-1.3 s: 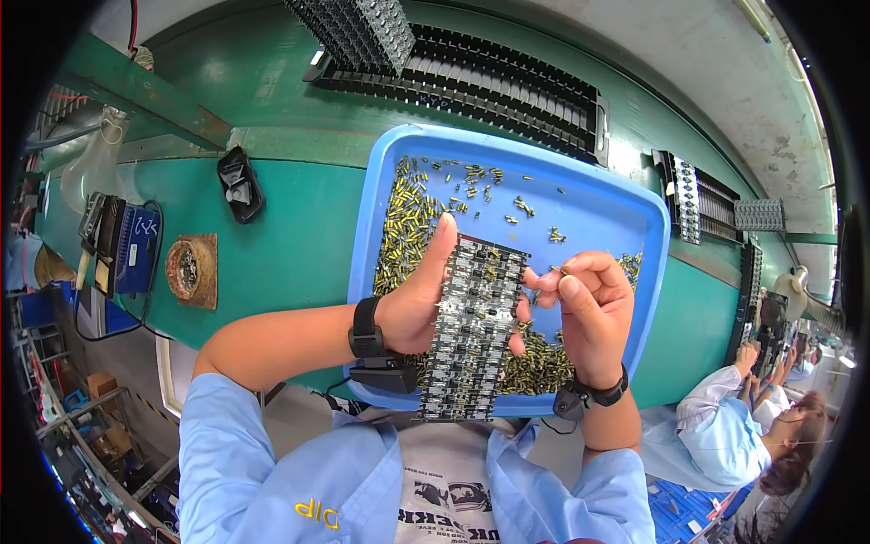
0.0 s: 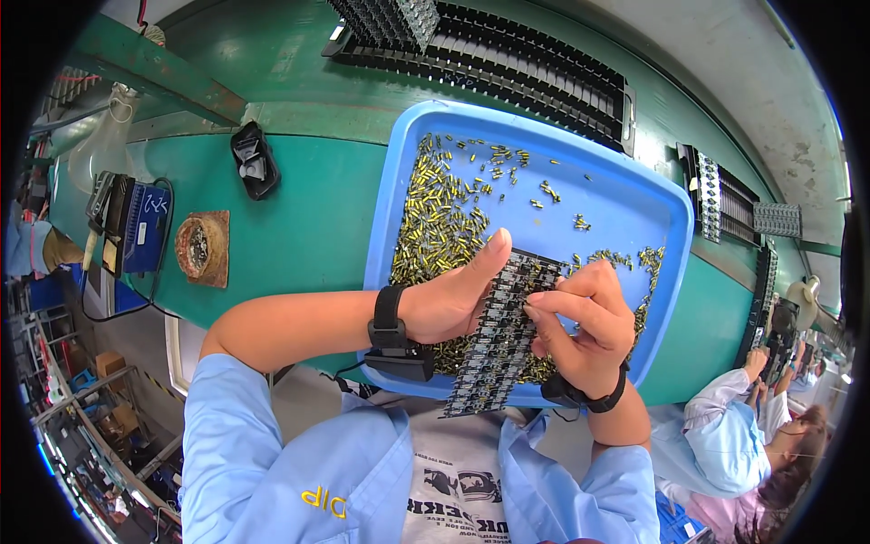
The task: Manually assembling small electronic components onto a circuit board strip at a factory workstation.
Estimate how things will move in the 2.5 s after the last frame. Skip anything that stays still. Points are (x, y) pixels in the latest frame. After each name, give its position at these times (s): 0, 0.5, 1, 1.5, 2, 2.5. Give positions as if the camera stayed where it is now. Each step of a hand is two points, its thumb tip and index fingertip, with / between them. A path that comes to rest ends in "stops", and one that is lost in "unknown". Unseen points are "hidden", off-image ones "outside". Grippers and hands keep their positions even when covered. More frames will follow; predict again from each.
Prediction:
circuit board strip: (503, 333) (502, 334) (497, 330) (493, 316) (492, 314) (484, 323)
left hand: (497, 219)/(566, 283) (500, 219)/(571, 284) (492, 207)/(564, 264) (456, 188)/(565, 271) (454, 190)/(563, 267) (445, 188)/(570, 282)
right hand: (531, 309)/(537, 299) (532, 310)/(536, 299) (538, 319)/(525, 296) (533, 305)/(523, 290) (508, 335)/(483, 299) (510, 339)/(476, 315)

